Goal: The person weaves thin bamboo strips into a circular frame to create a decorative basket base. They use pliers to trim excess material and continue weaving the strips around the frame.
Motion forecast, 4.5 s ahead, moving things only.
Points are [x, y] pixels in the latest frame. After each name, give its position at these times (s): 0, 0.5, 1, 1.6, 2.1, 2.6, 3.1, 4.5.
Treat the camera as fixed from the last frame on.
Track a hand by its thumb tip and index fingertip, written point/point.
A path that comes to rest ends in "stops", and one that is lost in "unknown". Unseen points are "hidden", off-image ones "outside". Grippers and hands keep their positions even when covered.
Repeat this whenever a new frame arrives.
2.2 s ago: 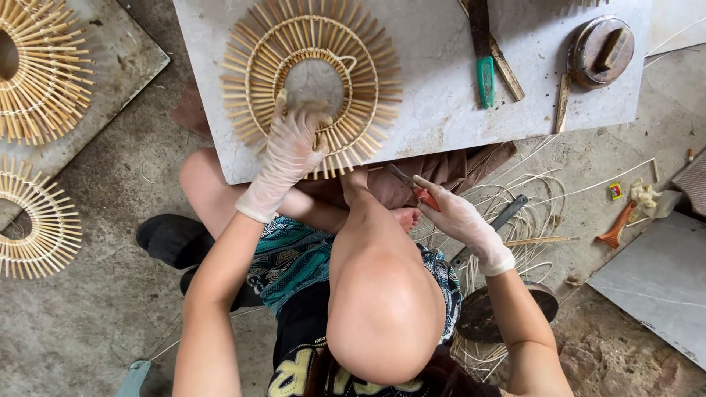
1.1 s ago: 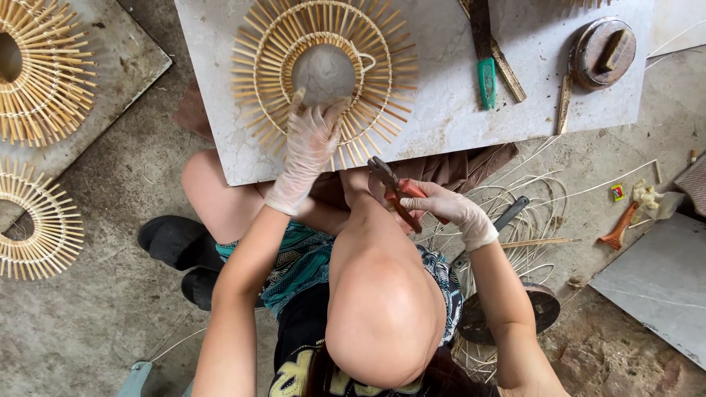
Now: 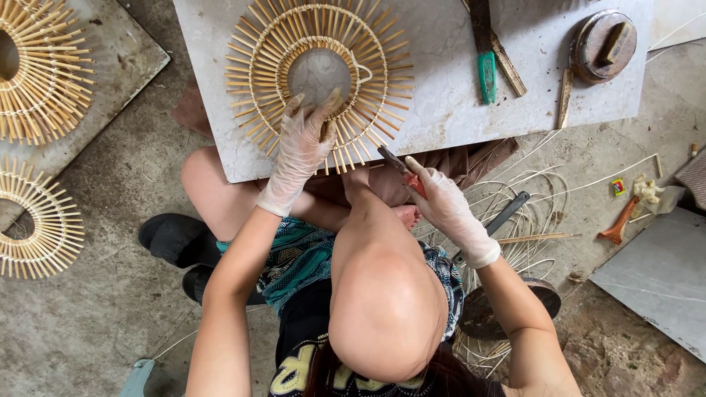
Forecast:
round spoked bamboo frame: [320, 79] [323, 75] [309, 77] [308, 87] [306, 82] [304, 84] [306, 77] [314, 85]
red-handled pliers: [410, 179] [403, 186] [420, 180] [409, 152] [404, 183] [399, 185] [412, 174] [404, 191]
left hand: [332, 122]/[334, 91] [334, 123]/[338, 100] [321, 127]/[327, 105] [336, 126]/[324, 106] [328, 120]/[320, 90] [328, 123]/[319, 92] [332, 116]/[329, 102] [332, 128]/[332, 99]
right hand: [410, 189]/[411, 159] [402, 199]/[389, 188] [417, 197]/[411, 179] [399, 169]/[400, 158] [405, 195]/[405, 164] [397, 195]/[390, 191] [411, 188]/[410, 159] [403, 195]/[389, 193]

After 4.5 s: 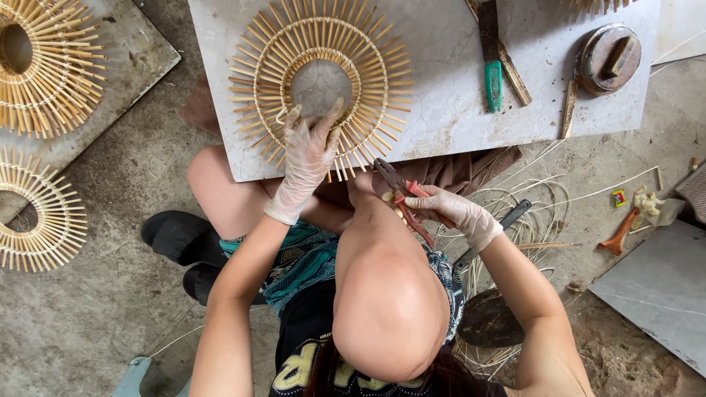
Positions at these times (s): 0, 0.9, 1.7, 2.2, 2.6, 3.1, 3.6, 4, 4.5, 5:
round spoked bamboo frame: [321, 89] [320, 90] [314, 93] [324, 98] [329, 90] [324, 86] [325, 88] [337, 75] [265, 173] [317, 127]
red-handled pliers: [406, 196] [412, 193] [454, 158] [454, 98] [470, 112] stops
left hand: [337, 132]/[338, 103] [334, 132]/[336, 102] [335, 139]/[334, 107] [294, 83]/[281, 52] [307, 69]/[301, 54] [298, 71]/[289, 54] [342, 130]/[339, 109] [338, 131]/[334, 116] [171, 157]/[166, 132] [191, 92]/[221, 71]
right hand: [405, 200]/[391, 197] [412, 196]/[396, 195] [443, 173]/[443, 162] [431, 105]/[445, 82] [363, 76]/[364, 53] [358, 66]/[353, 47] [442, 106]/[440, 93] [402, 93]/[390, 89] [290, 173]/[279, 155] [325, 163]/[326, 143]

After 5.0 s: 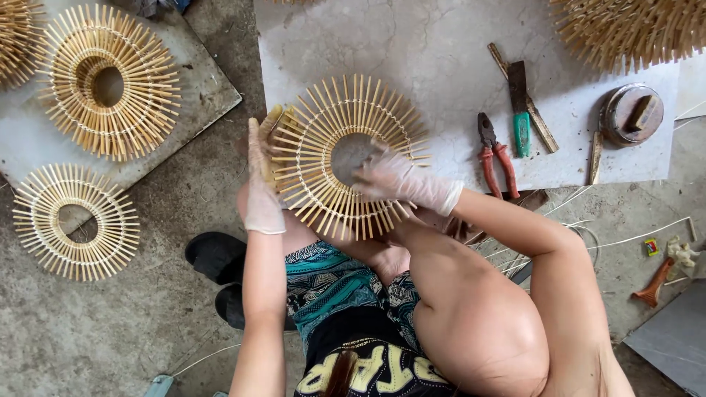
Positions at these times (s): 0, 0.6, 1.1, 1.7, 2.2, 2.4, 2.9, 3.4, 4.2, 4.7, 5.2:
round spoked bamboo frame: [351, 158] [362, 157] [366, 154] [365, 152] [363, 150] [360, 150] [359, 152] stops
left hand: [250, 119]/[275, 105] [366, 144]/[359, 93] [362, 136]/[353, 91] [366, 140]/[361, 89] [360, 133]/[353, 86] [354, 132]/[337, 90] [358, 134]/[352, 88] [361, 134]/[356, 89] [363, 137]/[356, 88] [359, 127]/[346, 84] [365, 131]/[358, 86]
right hand: [354, 191]/[356, 174] [369, 84]/[370, 70] [357, 79]/[353, 66] [366, 75]/[364, 60] [360, 75]/[353, 65] [345, 77]/[337, 60] [360, 73]/[354, 65] [369, 76]/[370, 68] [368, 79]/[368, 61] [369, 71]/[367, 53] [376, 76]/[370, 62]

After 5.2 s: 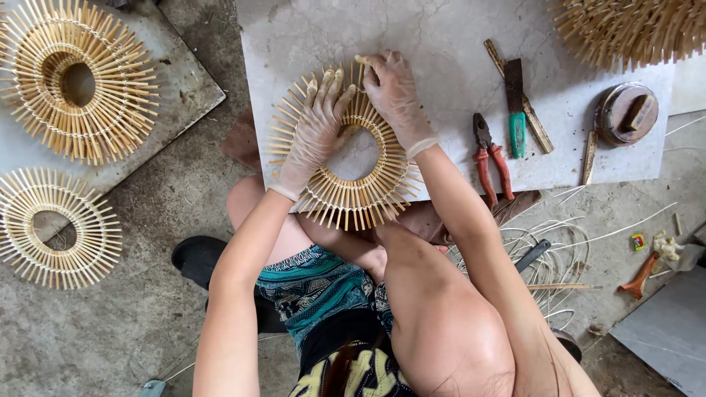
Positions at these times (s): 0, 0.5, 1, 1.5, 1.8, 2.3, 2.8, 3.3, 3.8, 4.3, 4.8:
left hand: [358, 129]/[350, 83] [355, 129]/[359, 87] [352, 121]/[343, 69] [357, 135]/[343, 80] [352, 127]/[353, 84] [351, 123]/[345, 83] [356, 130]/[350, 77] [354, 127]/[361, 84] [358, 128]/[359, 88] [362, 134]/[365, 85] [366, 131]/[365, 86]
right hand: [369, 70]/[362, 55] [376, 72]/[376, 60] [368, 63]/[367, 52] [360, 67]/[356, 55] [368, 68]/[366, 58] [342, 63]/[338, 44] [358, 61]/[352, 44] [380, 67]/[376, 56] [361, 68]/[358, 61] [385, 71]/[385, 59] [381, 71]/[381, 74]

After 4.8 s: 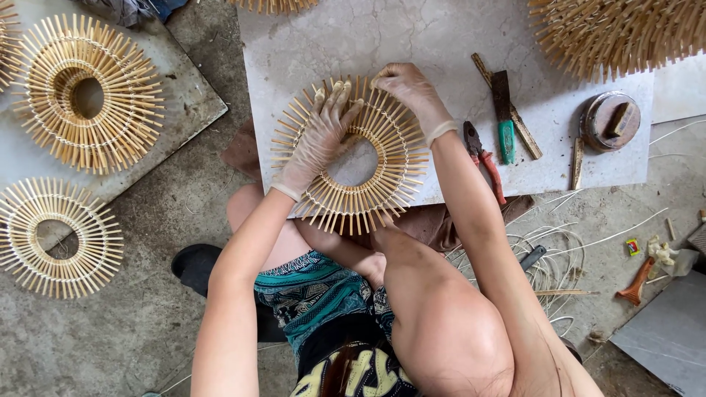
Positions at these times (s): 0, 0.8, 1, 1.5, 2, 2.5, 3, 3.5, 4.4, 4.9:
left hand: [360, 141]/[359, 97] [352, 135]/[341, 94] [345, 144]/[327, 100] [348, 139]/[333, 96] [349, 142]/[341, 92] [342, 146]/[324, 99] [344, 141]/[322, 99] [353, 140]/[351, 97] [351, 144]/[330, 95] [352, 140]/[341, 94]
right hand: [373, 83]/[374, 86] [366, 84]/[357, 71] [360, 76]/[356, 63] [349, 80]/[339, 74] [372, 82]/[367, 71] [342, 85]/[342, 77] [338, 86]/[335, 78] [365, 87]/[356, 76] [348, 89]/[338, 72] [354, 82]/[354, 75]

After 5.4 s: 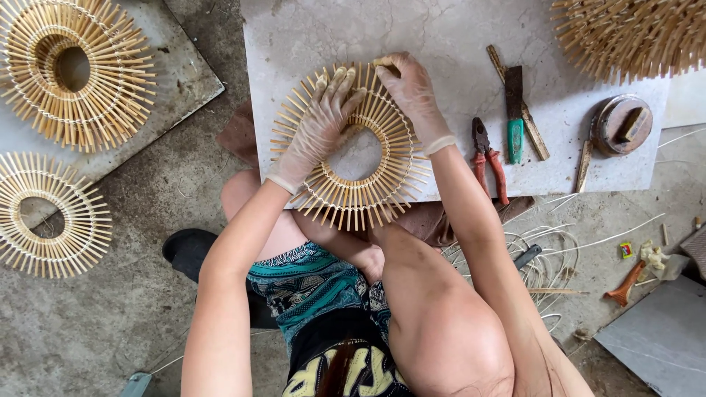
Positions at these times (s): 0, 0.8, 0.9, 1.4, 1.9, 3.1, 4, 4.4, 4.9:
left hand: [360, 130]/[361, 86] [363, 133]/[370, 92] [363, 134]/[369, 90] [361, 126]/[370, 86] [361, 132]/[359, 89] [363, 132]/[357, 82] [360, 128]/[359, 87] [362, 134]/[356, 86] [371, 129]/[377, 84]
right hand: [378, 69]/[378, 62] [386, 69]/[384, 61] [383, 71]/[383, 63] [380, 72]/[381, 75] [369, 73]/[369, 65] [377, 75]/[375, 60] [369, 73]/[366, 63] [368, 73]/[366, 64] [396, 77]/[394, 67]

